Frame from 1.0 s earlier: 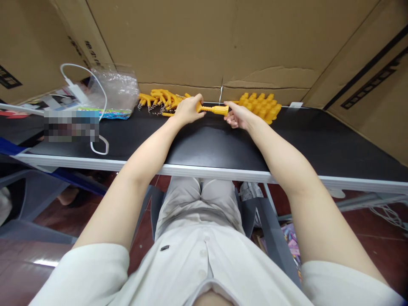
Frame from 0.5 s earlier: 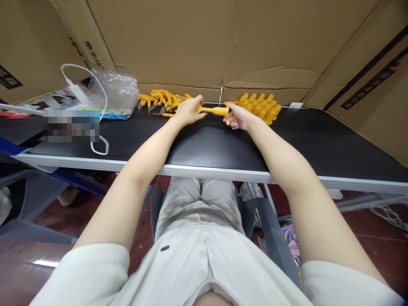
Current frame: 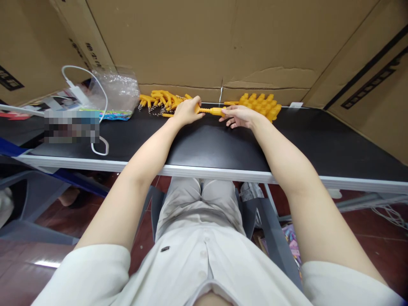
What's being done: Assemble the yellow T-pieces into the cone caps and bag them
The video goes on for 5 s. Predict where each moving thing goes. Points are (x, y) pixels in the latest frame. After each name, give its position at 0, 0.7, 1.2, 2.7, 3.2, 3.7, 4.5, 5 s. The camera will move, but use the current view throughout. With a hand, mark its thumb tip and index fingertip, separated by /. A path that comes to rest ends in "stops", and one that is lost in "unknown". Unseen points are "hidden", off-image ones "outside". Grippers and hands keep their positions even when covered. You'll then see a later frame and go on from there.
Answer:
yellow T-shaped corkscrew piece: (200, 110) (201, 109) (202, 108) (201, 109) (201, 104) (230, 98) (231, 101) (231, 101)
yellow cone cap: (217, 111) (219, 110) (220, 109) (219, 110) (221, 104) (236, 103) hidden hidden
left hand: (201, 116)/(201, 105) (202, 115)/(202, 104) (202, 115)/(203, 104) (201, 114)/(202, 104) (198, 114)/(202, 92) (198, 114)/(202, 95) (199, 116)/(204, 101) (198, 115)/(204, 100)
right hand: (219, 111)/(220, 112) (218, 99)/(223, 111) (219, 97)/(222, 112) (219, 103)/(220, 111) (222, 95)/(223, 102) (231, 107)/(230, 100) (228, 115)/(229, 108) (224, 113)/(229, 104)

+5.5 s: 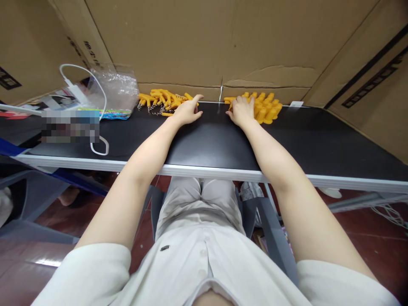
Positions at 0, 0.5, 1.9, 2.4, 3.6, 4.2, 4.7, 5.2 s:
yellow T-shaped corkscrew piece: hidden hidden (188, 110) (181, 87) (193, 88) (198, 96) (201, 106) (199, 108)
yellow cone cap: hidden (233, 110) (229, 116) (229, 116) (218, 111) (220, 110) (221, 109) (217, 110)
left hand: (198, 114)/(203, 99) (196, 112)/(201, 100) (186, 114)/(187, 109) (186, 91)/(184, 91) (196, 90)/(194, 90) (204, 85)/(202, 99) (204, 113)/(206, 95) (196, 113)/(200, 106)
right hand: (226, 112)/(227, 107) (242, 106)/(244, 106) (230, 111)/(229, 107) (228, 113)/(227, 106) (214, 116)/(215, 113) (215, 114)/(217, 110) (215, 114)/(217, 109) (216, 113)/(222, 108)

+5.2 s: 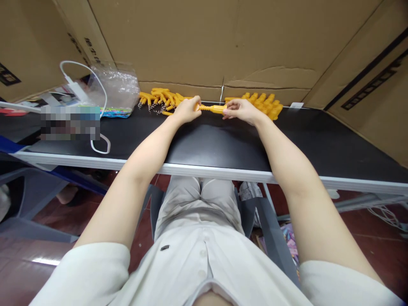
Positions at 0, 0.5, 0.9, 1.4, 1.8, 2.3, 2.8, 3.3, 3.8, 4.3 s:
right hand: (217, 113)/(223, 108) (219, 99)/(223, 111) (218, 107)/(223, 112) (218, 103)/(223, 112) (218, 103)/(223, 113) (222, 99)/(224, 113) (222, 98)/(223, 114) (221, 98)/(224, 113) (224, 101)/(224, 114) (225, 102)/(225, 113)

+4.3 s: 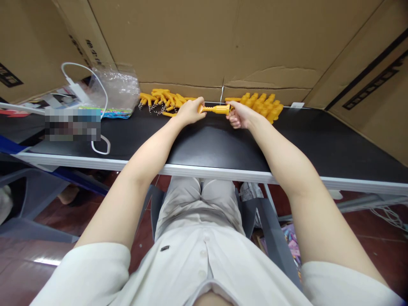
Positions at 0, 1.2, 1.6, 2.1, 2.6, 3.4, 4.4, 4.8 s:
yellow T-shaped corkscrew piece: (203, 109) (217, 95) (227, 94) (226, 98) (224, 100) stops
yellow cone cap: (222, 110) (236, 96) (235, 101) hidden hidden hidden hidden hidden
yellow cone cap: hidden hidden hidden hidden hidden (228, 110) (221, 117) (222, 116)
left hand: (202, 115)/(203, 107) (204, 110)/(204, 91) (202, 112)/(205, 102) (202, 114)/(206, 106) (203, 113)/(206, 109) (203, 114)/(205, 115) (192, 115)/(194, 111) (197, 114)/(204, 114)
right hand: (225, 103)/(225, 114) (235, 89)/(235, 90) (228, 106)/(226, 96) (226, 112)/(220, 105) (230, 112)/(225, 102) (248, 105)/(244, 104) (222, 110)/(217, 108) (220, 113)/(219, 104)

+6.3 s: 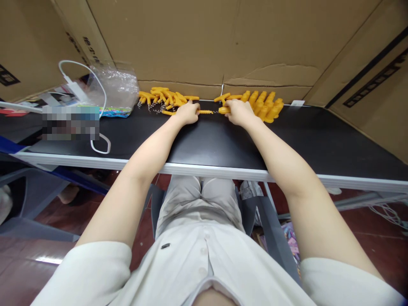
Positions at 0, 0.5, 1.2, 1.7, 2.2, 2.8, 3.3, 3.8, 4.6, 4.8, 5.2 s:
right hand: (228, 115)/(222, 110) (228, 112)/(223, 106) (229, 114)/(224, 108) (226, 114)/(221, 106) (220, 114)/(216, 106) (219, 117)/(221, 105) (217, 97)/(220, 111) (220, 105)/(223, 108) (219, 106)/(225, 106) (217, 101)/(225, 109) (219, 96)/(223, 108)

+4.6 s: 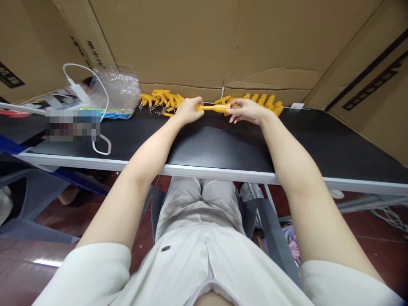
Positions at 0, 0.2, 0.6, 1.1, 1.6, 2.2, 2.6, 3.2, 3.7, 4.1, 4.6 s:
yellow T-shaped corkscrew piece: (201, 108) (202, 108) (202, 109) (202, 107) (203, 108) (204, 109) (203, 109) (203, 109) (203, 108) (206, 95) (220, 92)
yellow cone cap: (222, 108) (221, 109) (221, 110) (221, 109) (222, 108) (222, 110) (221, 110) (222, 109) (222, 108) (226, 99) (228, 97)
left hand: (200, 112)/(203, 106) (200, 113)/(203, 107) (200, 113)/(203, 108) (201, 113)/(202, 104) (202, 113)/(202, 104) (204, 114)/(203, 105) (204, 115)/(203, 106) (204, 115)/(203, 106) (203, 116)/(203, 104) (198, 109)/(201, 87) (197, 109)/(199, 101)
right hand: (219, 109)/(225, 109) (218, 104)/(226, 112) (219, 99)/(224, 110) (222, 98)/(223, 111) (227, 102)/(226, 111) (227, 103)/(227, 114) (225, 98)/(223, 116) (222, 99)/(222, 114) (221, 99)/(222, 107) (224, 92)/(227, 96) (214, 98)/(219, 90)

